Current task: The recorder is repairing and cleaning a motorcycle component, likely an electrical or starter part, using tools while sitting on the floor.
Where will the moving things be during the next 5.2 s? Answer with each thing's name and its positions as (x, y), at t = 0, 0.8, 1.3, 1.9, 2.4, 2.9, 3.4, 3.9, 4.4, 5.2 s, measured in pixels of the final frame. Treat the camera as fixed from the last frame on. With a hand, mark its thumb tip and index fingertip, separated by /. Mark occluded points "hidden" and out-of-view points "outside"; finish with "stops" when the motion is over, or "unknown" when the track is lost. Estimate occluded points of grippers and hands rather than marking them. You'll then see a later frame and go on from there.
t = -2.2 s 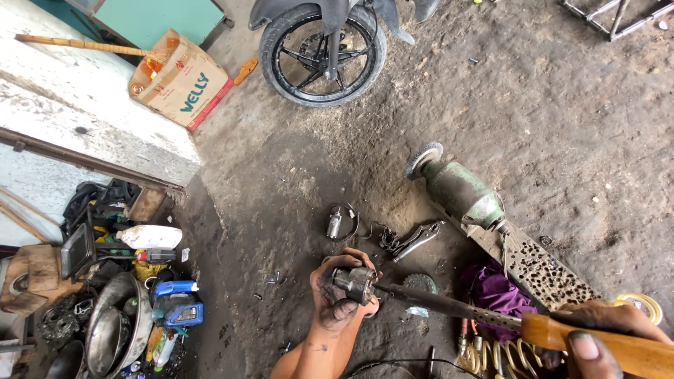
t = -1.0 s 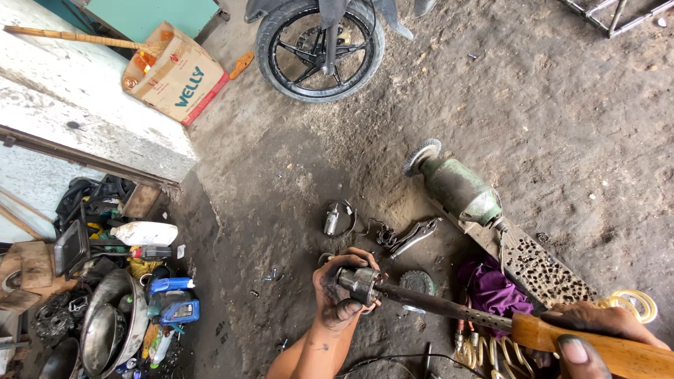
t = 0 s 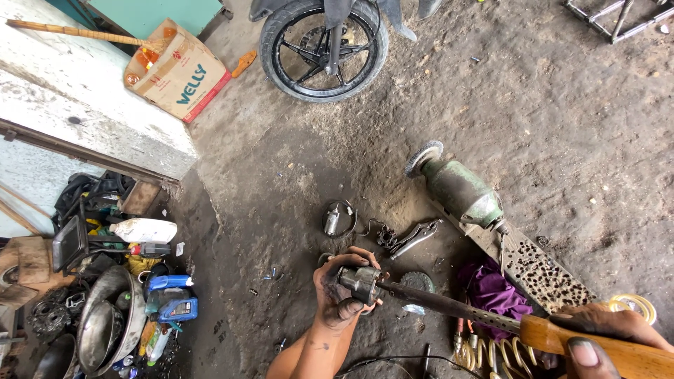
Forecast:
soldering iron with orange wooden handle: (515, 326) (506, 334) (493, 341) (494, 342) (494, 342) (481, 342) (492, 345) (493, 348) (491, 347) (501, 343)
right hand: (577, 346)/(572, 319) (555, 356)/(557, 333) outside/(527, 350) (530, 372)/(543, 356) (509, 369)/(536, 352) (543, 364)/(523, 349) (551, 363)/(527, 362) (551, 358)/(523, 366) (569, 378)/(538, 353) (557, 372)/(563, 360)

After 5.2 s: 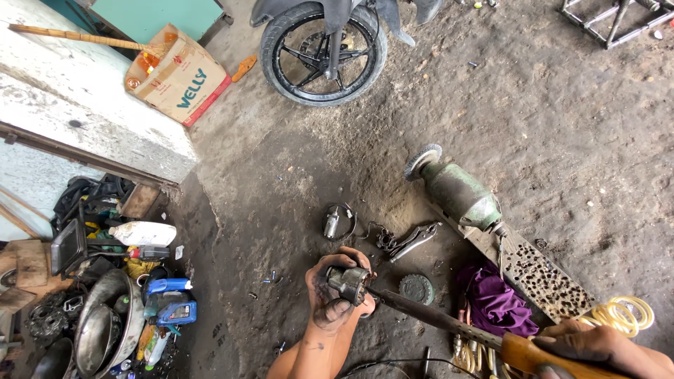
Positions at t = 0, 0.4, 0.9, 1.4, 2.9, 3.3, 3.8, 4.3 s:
cylindrical metal starter motor housing: (349, 283) (338, 270) (318, 248) (291, 248) (292, 247) (294, 247) stops
soldering iron with orange wooden handle: (496, 343) (526, 324) (507, 304) (491, 288) (470, 191) (473, 190) (468, 190) (468, 174)
left hand: (347, 305)/(354, 266) (335, 290)/(340, 251) (317, 262)/(315, 227) (292, 265)/(289, 229) (287, 266)/(293, 225) (289, 267)/(295, 226) (291, 270)/(297, 228) (287, 272)/(295, 231)
right hand: (551, 371)/(557, 359) (579, 352)/(599, 337) unknown

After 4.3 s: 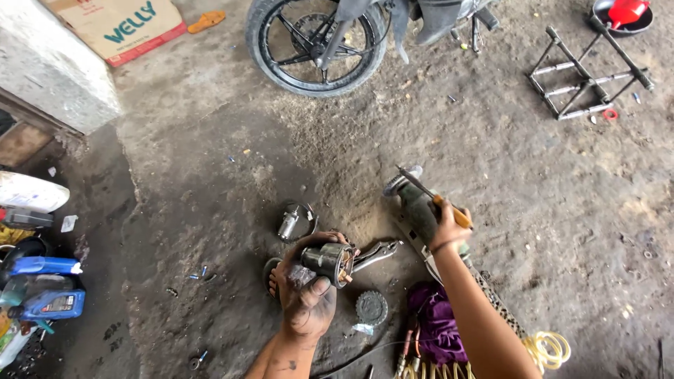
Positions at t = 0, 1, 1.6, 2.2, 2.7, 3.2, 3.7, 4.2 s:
cylindrical metal starter motor housing: (329, 262) (310, 248) (316, 243) (307, 246) (342, 250) (378, 304) (391, 323) (395, 325)
soldering iron with orange wooden handle: (435, 198) (434, 224) (429, 217) (477, 238) (487, 273) (553, 367) (496, 378) (476, 369)
left hand: (325, 286)/(328, 237) (300, 269)/(307, 225) (304, 264)/(309, 226) (293, 271)/(301, 246) (335, 269)/(335, 230) (364, 325)/(382, 275) (387, 353)/(400, 300) (396, 358)/(404, 305)
right hand: (448, 202)/(448, 209) (428, 238)/(432, 232) (425, 233)/(429, 236) (497, 240)/(501, 252) (520, 277)/(506, 275) outside outside (534, 372)/(505, 365)

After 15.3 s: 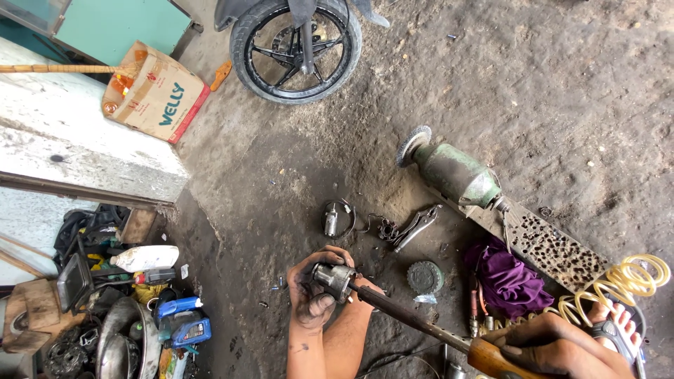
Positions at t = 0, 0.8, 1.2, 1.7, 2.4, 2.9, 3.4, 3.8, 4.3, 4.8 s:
soldering iron with orange wooden handle: (465, 347) (461, 347) (456, 345) (435, 343) (434, 340) (437, 339) (436, 341) stops
left hand: (332, 303)/(339, 263) (329, 302)/(336, 262) (329, 300)/(335, 261) (325, 294)/(335, 260) stops
right hand: (499, 371)/(514, 364) (503, 367)/(512, 370) (491, 367)/(501, 362) (470, 368)/(480, 372) (460, 364)/(465, 371) (453, 356)/(472, 371) (446, 351)/(467, 378) (448, 357)/outside (445, 360)/outside (445, 365)/(459, 372)

